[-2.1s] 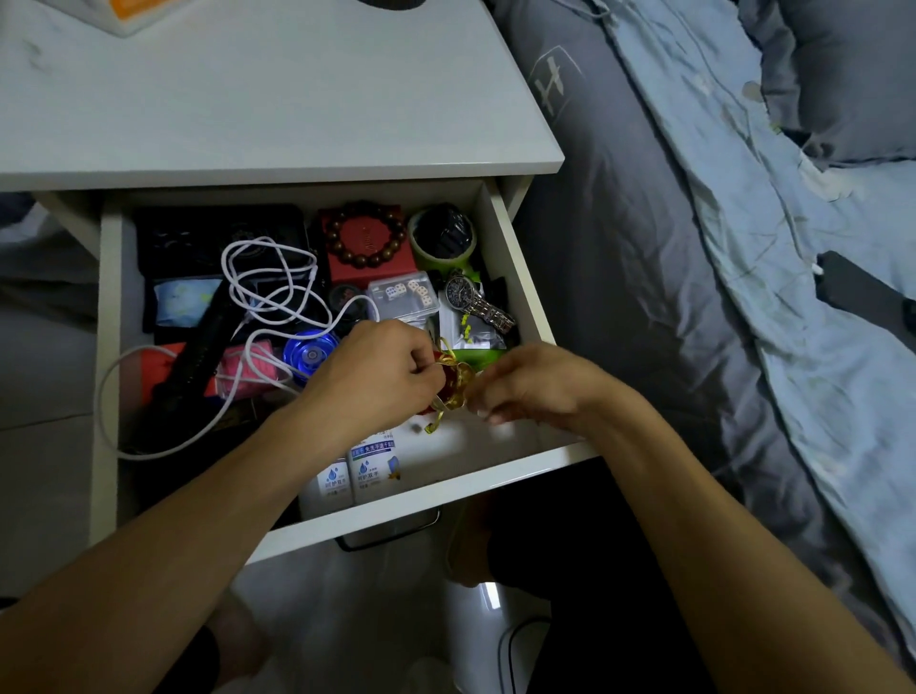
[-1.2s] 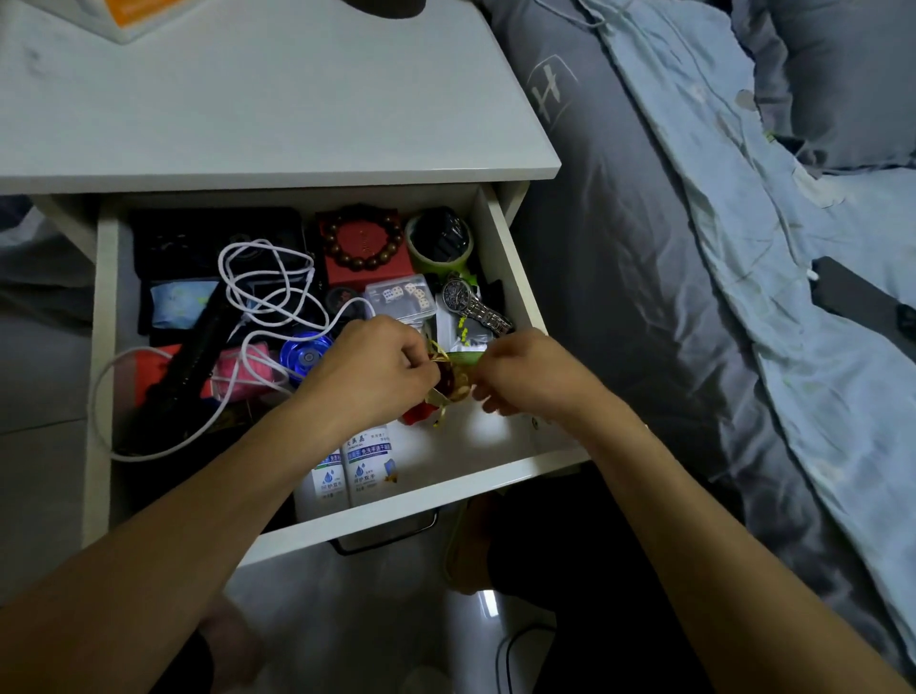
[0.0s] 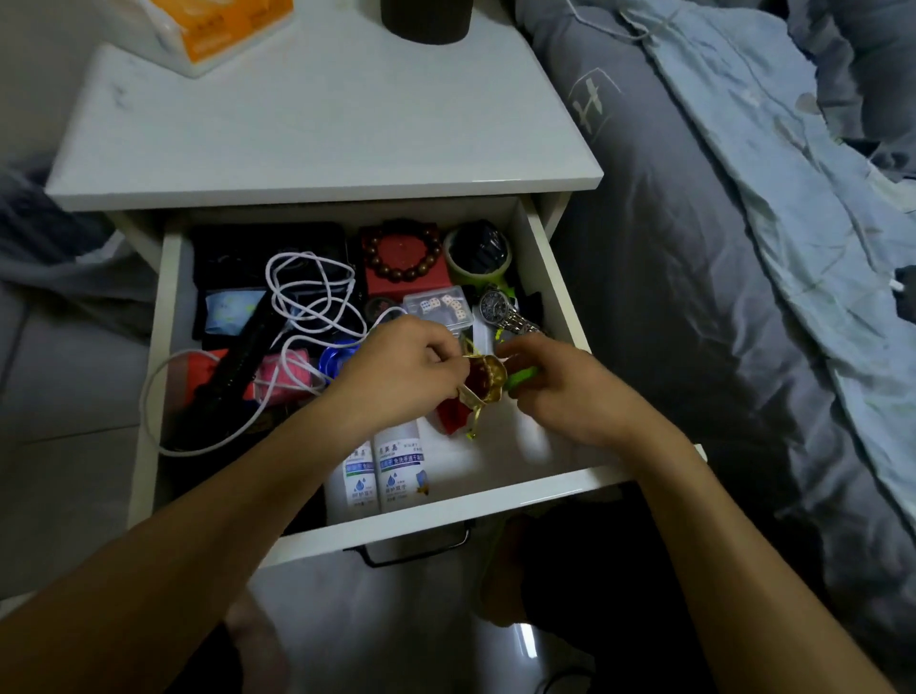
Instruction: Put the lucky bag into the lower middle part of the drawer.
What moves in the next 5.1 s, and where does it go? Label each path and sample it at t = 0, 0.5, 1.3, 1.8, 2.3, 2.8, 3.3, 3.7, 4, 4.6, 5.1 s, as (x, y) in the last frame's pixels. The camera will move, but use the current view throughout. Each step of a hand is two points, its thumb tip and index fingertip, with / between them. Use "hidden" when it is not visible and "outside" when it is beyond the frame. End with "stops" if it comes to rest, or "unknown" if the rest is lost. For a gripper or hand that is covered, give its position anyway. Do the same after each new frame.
red drawstring lucky bag with gold cord: (467, 399) (505, 390) (531, 380) (508, 345) (488, 435) (508, 422) (479, 400) (495, 398) (497, 392) (500, 382) (502, 389)
left hand: (463, 359)/(465, 378) (474, 343)/(478, 334) (508, 358)/(458, 368) (443, 293)/(423, 339) (455, 300)/(453, 336) (484, 353)/(466, 364) (466, 352)/(443, 345) (495, 352)/(470, 343) (477, 344)/(460, 339) (489, 399)/(488, 334) (480, 375)/(479, 320)
right hand: (511, 397)/(487, 360) (512, 360)/(497, 366) (545, 346)/(532, 343) (586, 338)/(567, 352) (477, 427)/(479, 374) (505, 361)/(501, 372) (545, 361)/(532, 355) (560, 376)/(541, 358) (571, 372)/(548, 354) (561, 373)/(544, 351) (560, 366)/(537, 350)

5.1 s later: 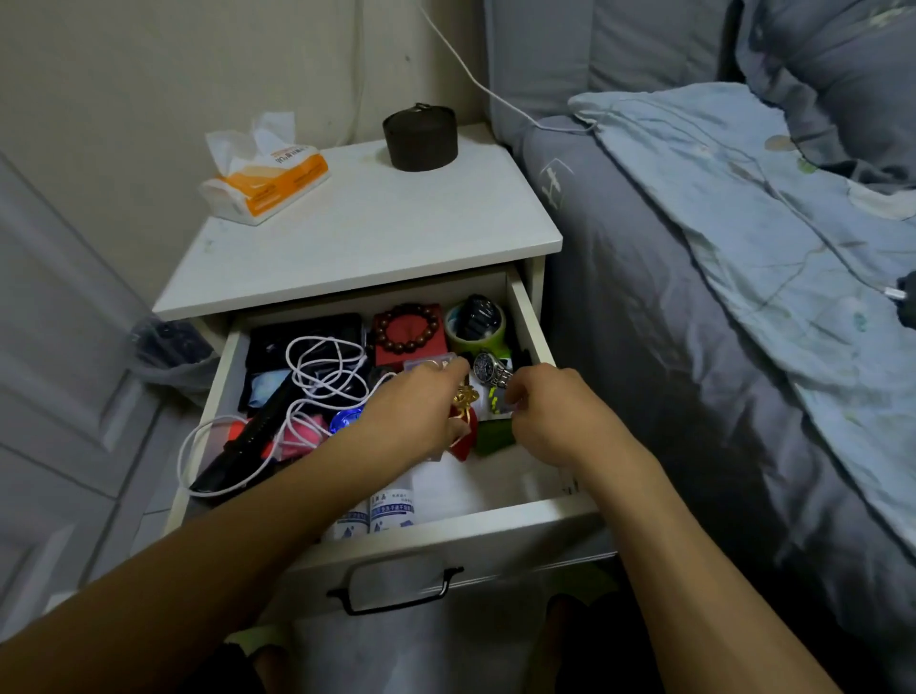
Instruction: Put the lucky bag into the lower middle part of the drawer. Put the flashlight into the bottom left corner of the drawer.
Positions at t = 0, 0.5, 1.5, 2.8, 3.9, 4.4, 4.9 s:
red drawstring lucky bag with gold cord: (464, 428) (421, 430) stops
black flashlight: (249, 438) (273, 399) (383, 434) (444, 505) (458, 507) (459, 511) (447, 520)
left hand: (462, 422)/(459, 373) (273, 409)/(262, 391) (377, 446)/(386, 419) (395, 518)/(413, 502) (415, 526)/(417, 512) (407, 524)/(423, 513) (399, 526)/(424, 515)
right hand: (523, 404)/(507, 393) (389, 386)/(378, 382) (429, 446)/(409, 409) (467, 487)/(462, 482) (488, 507)/(459, 501) (501, 491)/(473, 496) (493, 501)/(481, 513)

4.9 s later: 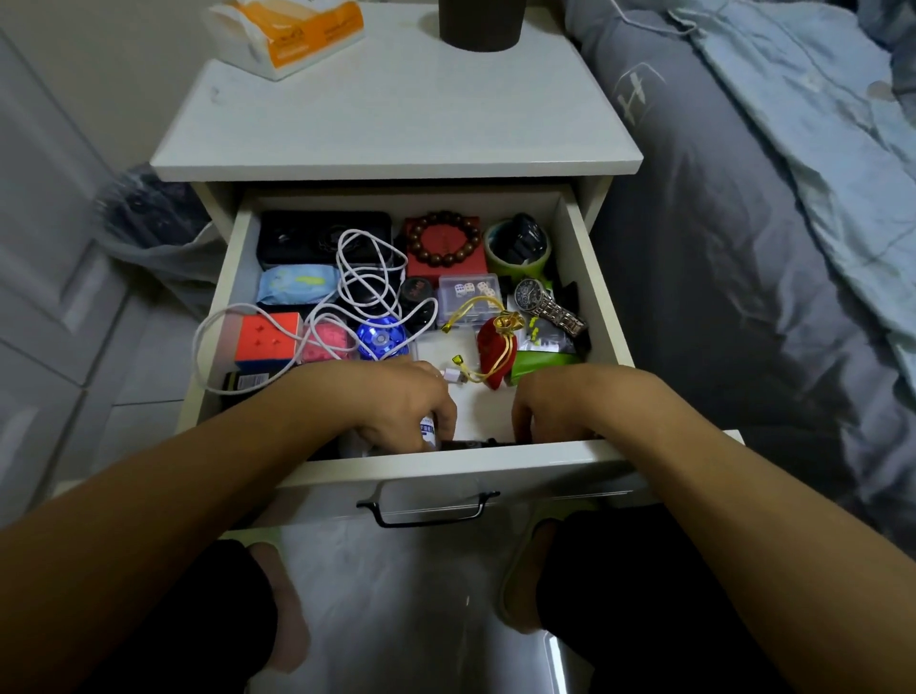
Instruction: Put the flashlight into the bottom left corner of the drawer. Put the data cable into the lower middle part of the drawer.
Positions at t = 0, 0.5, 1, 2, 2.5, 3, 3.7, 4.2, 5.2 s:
white USB data cable: (359, 291) (359, 291) (359, 291) (353, 293) (330, 296) (338, 280) (302, 166) outside (358, 590)
left hand: (432, 446)/(455, 437) (374, 391)/(400, 374) (382, 432)/(403, 371) (347, 345)/(349, 303) (292, 272)/(295, 281) (318, 284)/(332, 281) (286, 180)/(255, 74) outside/(352, 548) (421, 397)/(417, 462)
right hand: (535, 432)/(514, 441) (466, 446)/(439, 436) (427, 422)/(428, 386) (412, 321)/(388, 313) (375, 333)/(374, 243) (359, 288)/(362, 281) (385, 134)/(367, 160) (410, 532)/(400, 569) (456, 425)/(457, 464)

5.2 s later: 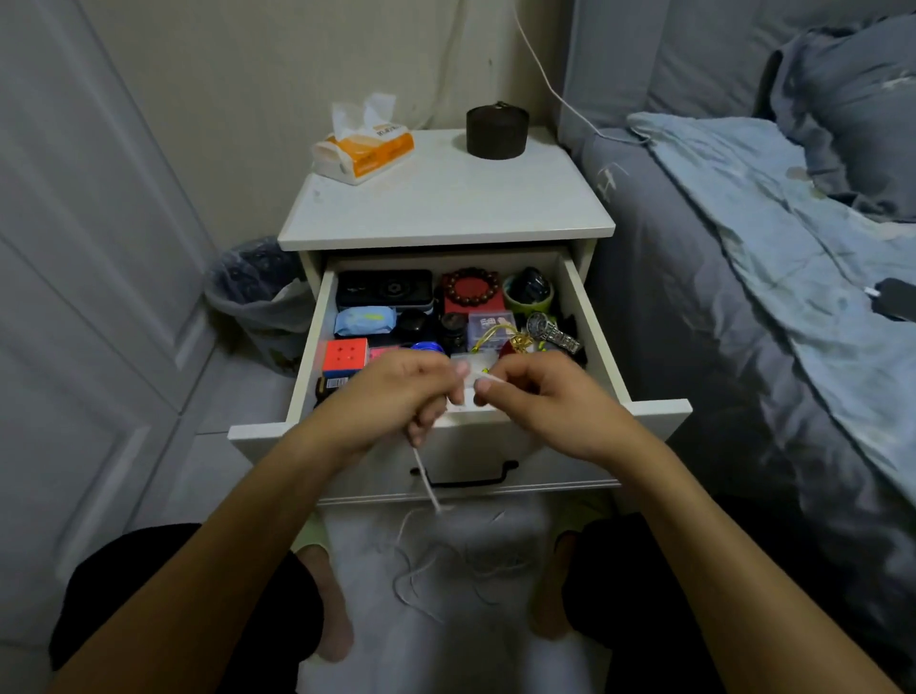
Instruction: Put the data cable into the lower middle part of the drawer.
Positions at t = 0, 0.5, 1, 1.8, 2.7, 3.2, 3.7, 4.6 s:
white USB data cable: (424, 465) (415, 381) (430, 372) (470, 359) (472, 365) (494, 360) (489, 358) (476, 369)
left hand: (460, 358)/(458, 395) (447, 301)/(453, 320) (443, 297)/(450, 305) (438, 339)/(464, 355) (479, 333)/(475, 341) (480, 332)/(479, 341) (482, 330)/(479, 341) (439, 339)/(448, 373)
right hand: (481, 375)/(482, 402) (499, 337)/(506, 334) (422, 381)/(431, 391) (518, 333)/(513, 290) (492, 363)/(476, 308) (535, 351)/(542, 351) (509, 346)/(485, 348) (505, 349)/(493, 337)

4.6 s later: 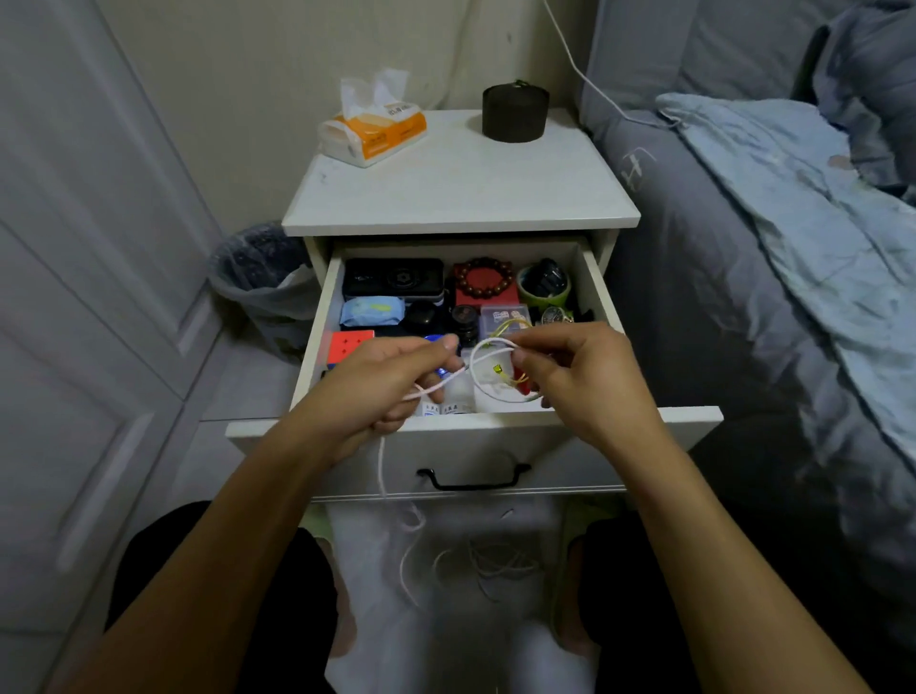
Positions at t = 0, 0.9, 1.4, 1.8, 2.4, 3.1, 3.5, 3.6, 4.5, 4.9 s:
white USB data cable: (490, 372) (473, 383) (483, 363) (473, 378) (476, 401) (469, 429) (476, 384) (456, 340) (476, 374) (481, 395)
left hand: (451, 339)/(459, 376) (466, 361)/(476, 375) (450, 367)/(470, 370) (453, 344)/(476, 372) (481, 354)/(498, 388) (481, 363)/(483, 405) (456, 322)/(455, 356) (425, 304)/(432, 326) (450, 322)/(450, 345) (460, 342)/(470, 377)
right hand: (522, 350)/(509, 337) (499, 364)/(491, 347) (553, 343)/(531, 347) (507, 341)/(492, 365) (504, 337)/(497, 372) (484, 378)/(471, 364) (505, 337)/(495, 352) (512, 336)/(492, 348) (538, 355)/(538, 325) (502, 371)/(488, 353)

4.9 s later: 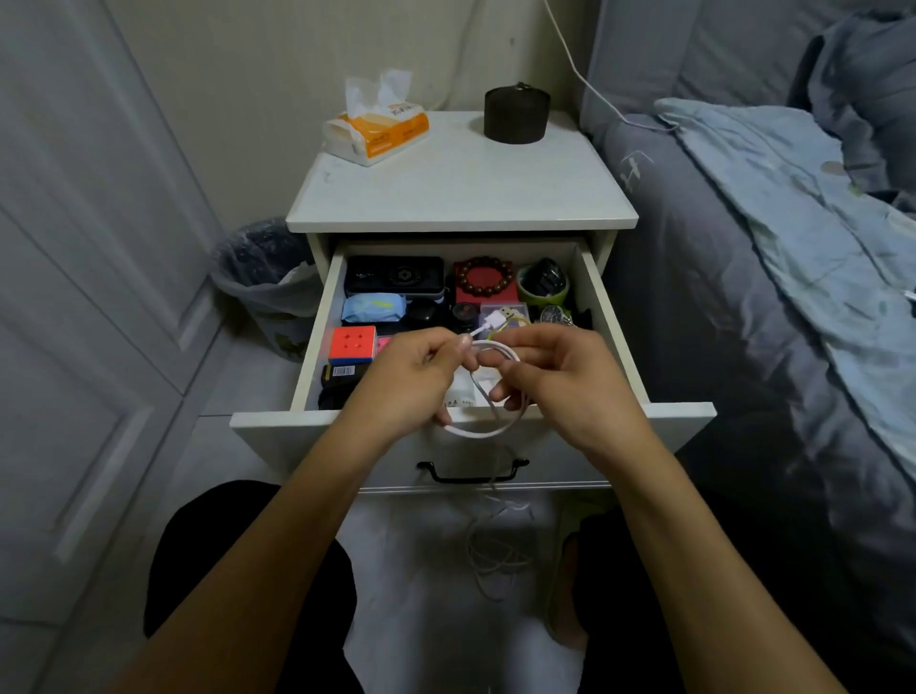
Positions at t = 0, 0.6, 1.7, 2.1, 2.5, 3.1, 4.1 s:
white USB data cable: (482, 388) (484, 381) (441, 320) (483, 366) (484, 398) (490, 386) (473, 415)
left hand: (463, 336)/(472, 370) (467, 333)/(499, 360) (399, 290)/(424, 297) (455, 325)/(478, 341) (469, 358)/(480, 374) (472, 355)/(487, 366) (459, 347)/(464, 389)
right hand: (503, 364)/(490, 347) (511, 335)/(499, 317) (504, 357)/(508, 390) (526, 345)/(509, 325) (510, 375)/(499, 338) (518, 366)/(487, 357) (491, 342)/(488, 385)

